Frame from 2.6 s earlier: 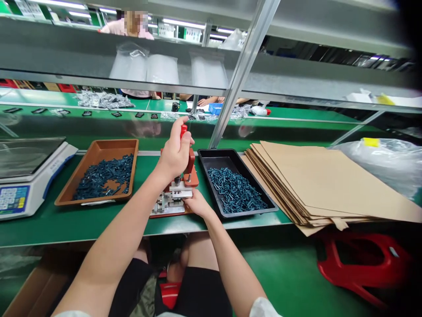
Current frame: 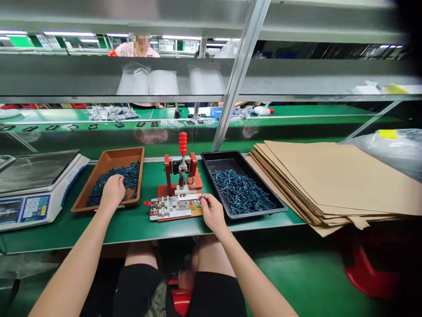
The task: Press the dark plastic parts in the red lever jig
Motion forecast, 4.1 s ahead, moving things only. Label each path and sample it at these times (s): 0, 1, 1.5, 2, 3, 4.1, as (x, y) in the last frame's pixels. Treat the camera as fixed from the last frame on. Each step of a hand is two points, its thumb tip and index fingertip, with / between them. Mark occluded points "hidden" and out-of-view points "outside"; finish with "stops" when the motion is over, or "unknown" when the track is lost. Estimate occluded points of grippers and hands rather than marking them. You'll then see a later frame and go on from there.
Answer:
dark teal flat plastic part: (123, 179) (172, 198) (179, 201) (179, 205) (182, 206) (182, 206)
dark teal plastic pin: (200, 197) (197, 198) (197, 196) (189, 204) hidden hidden
left hand: (121, 180)/(124, 180) (172, 201)/(176, 199) (178, 202)/(179, 202) (182, 208)/(180, 202) (182, 208)/(182, 205) (181, 208)/(181, 205)
right hand: (202, 199)/(199, 199) (200, 199)/(195, 198) (200, 199)/(196, 196) (190, 201)/(186, 199) (187, 204)/(182, 204) (187, 203)/(181, 199)

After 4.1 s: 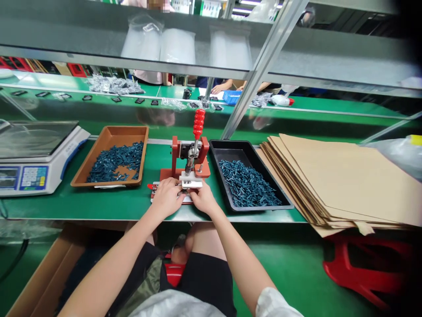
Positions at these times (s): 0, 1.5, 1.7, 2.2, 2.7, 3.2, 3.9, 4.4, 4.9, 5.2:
red ribbed press lever: (198, 123) (197, 161) (196, 152) (195, 124) stops
small red toggle clamp handle: (150, 187) hidden hidden (160, 182) (146, 186) stops
dark teal flat plastic part: (184, 192) hidden hidden hidden hidden (131, 251) hidden hidden hidden hidden
left hand: (183, 194)/(183, 191) (211, 171)/(217, 160) (207, 155)/(219, 146) (169, 175)/(165, 161) (152, 182)/(151, 176) (135, 245)/(141, 243) (108, 200)/(114, 196) (137, 171)/(133, 171) (132, 163)/(129, 164) (126, 166)/(127, 162)
right hand: (189, 189)/(184, 184) (190, 188)/(186, 184) (192, 189)/(186, 185) (190, 188)/(182, 181) (188, 187)/(183, 183) (163, 250)/(154, 242) (228, 183)/(224, 182) (231, 182)/(229, 185) (231, 178)/(232, 183) (228, 178)/(224, 180)

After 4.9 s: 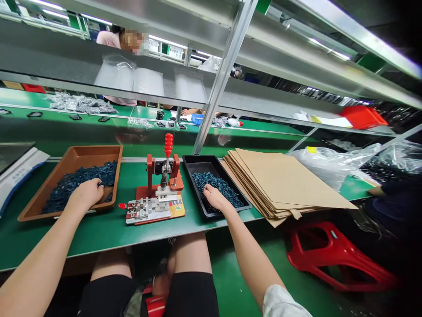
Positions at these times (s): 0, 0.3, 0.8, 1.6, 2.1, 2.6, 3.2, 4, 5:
dark teal flat plastic part: hidden hidden (97, 181) (154, 199) (151, 200) (156, 199) (159, 203) (160, 208) hidden
dark teal plastic pin: hidden (198, 189) (181, 205) (179, 199) (175, 205) (176, 201) (176, 201) (167, 207) hidden
left hand: (106, 184)/(103, 185) (99, 188)/(100, 184) (99, 180)/(101, 181) (157, 201)/(158, 199) (151, 202)/(150, 199) (155, 201)/(157, 203) (157, 202)/(158, 201) (161, 210)/(160, 206) (151, 189)/(148, 177)
right hand: (205, 189)/(206, 194) (201, 189)/(198, 191) (182, 205)/(178, 208) (181, 201)/(179, 202) (178, 206)/(171, 207) (178, 204)/(176, 200) (178, 203)/(175, 201) (167, 204)/(162, 201) (169, 203)/(164, 199)

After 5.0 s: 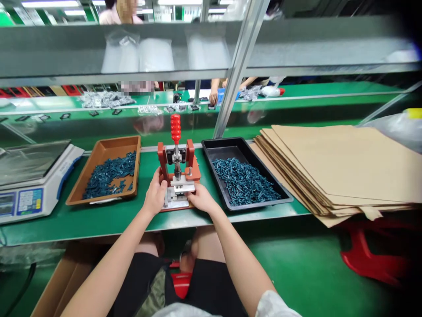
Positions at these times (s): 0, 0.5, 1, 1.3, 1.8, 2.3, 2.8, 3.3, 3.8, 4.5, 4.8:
red ribbed press lever: (175, 129) (179, 150) (183, 172) (176, 167) (174, 131) stops
small red toggle clamp handle: hidden hidden hidden hidden hidden (153, 193) (140, 192) stops
dark teal plastic pin: hidden hidden hidden hidden hidden hidden hidden hidden hidden (225, 180) (197, 200)
left hand: (164, 181)/(161, 167) (193, 150)/(190, 123) (200, 164)/(203, 158) (192, 161)/(191, 154) (169, 110)/(180, 106) (160, 189)/(159, 184) (148, 188)/(137, 180) (158, 253)/(165, 245) (99, 274)/(100, 274) (127, 183)/(123, 183) (123, 185)/(120, 183)

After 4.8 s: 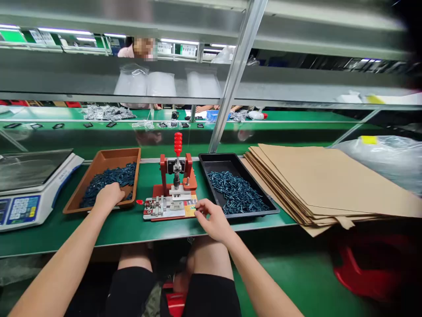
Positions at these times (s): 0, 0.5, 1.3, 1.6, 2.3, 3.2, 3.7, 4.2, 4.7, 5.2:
red ribbed press lever: (178, 144) (178, 144) (178, 144) (178, 144) (178, 144) (178, 144) (178, 144) (178, 144) (180, 143) (179, 161)
small red toggle clamp handle: (140, 202) (140, 202) (140, 202) (140, 202) (140, 202) (140, 202) (150, 196) (161, 192) (158, 194) (154, 197)
dark teal flat plastic part: hidden (116, 173) (173, 202) (173, 202) (175, 203) (174, 206) hidden hidden hidden hidden
dark teal plastic pin: (194, 208) (195, 202) (193, 201) (192, 201) (190, 201) (180, 205) hidden hidden hidden hidden
left hand: (121, 194)/(118, 192) (117, 180)/(117, 172) (172, 202)/(172, 205) (171, 201)/(172, 204) (172, 202)/(173, 202) (175, 207)/(174, 203) (158, 200)/(157, 191) (169, 191)/(166, 180) (192, 154)/(186, 131) (198, 160)/(191, 148)
right hand: (197, 210)/(195, 206) (197, 203)/(192, 200) (197, 201)/(193, 201) (196, 203)/(191, 202) (194, 204)/(191, 201) (180, 203)/(174, 201) (181, 202)/(175, 200) (182, 201)/(178, 197) (181, 202)/(177, 196) (184, 202)/(178, 198)

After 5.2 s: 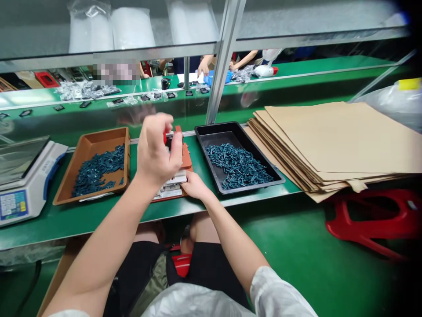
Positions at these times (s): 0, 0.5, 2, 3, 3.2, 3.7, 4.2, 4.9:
red ribbed press lever: (164, 137) (156, 113) stops
small red toggle clamp handle: (146, 180) (141, 183) (131, 187) stops
dark teal flat plastic part: hidden hidden hidden hidden hidden (144, 186) (166, 180) (170, 185)
dark teal plastic pin: hidden hidden hidden (226, 165) (217, 165) (189, 181) (186, 180) (179, 185)
left hand: (184, 133)/(174, 118) (152, 175)/(145, 161) (106, 262)/(106, 259) (113, 178)/(109, 181) (107, 178)/(106, 180) (141, 187)/(142, 181) (166, 182)/(167, 186) (173, 190)/(172, 182)
right hand: (181, 181)/(174, 178) (180, 184)/(171, 178) (220, 175)/(213, 174) (228, 165)/(224, 165) (220, 168)/(216, 166) (190, 183)/(189, 183) (189, 181)/(188, 181) (181, 182)/(179, 181)

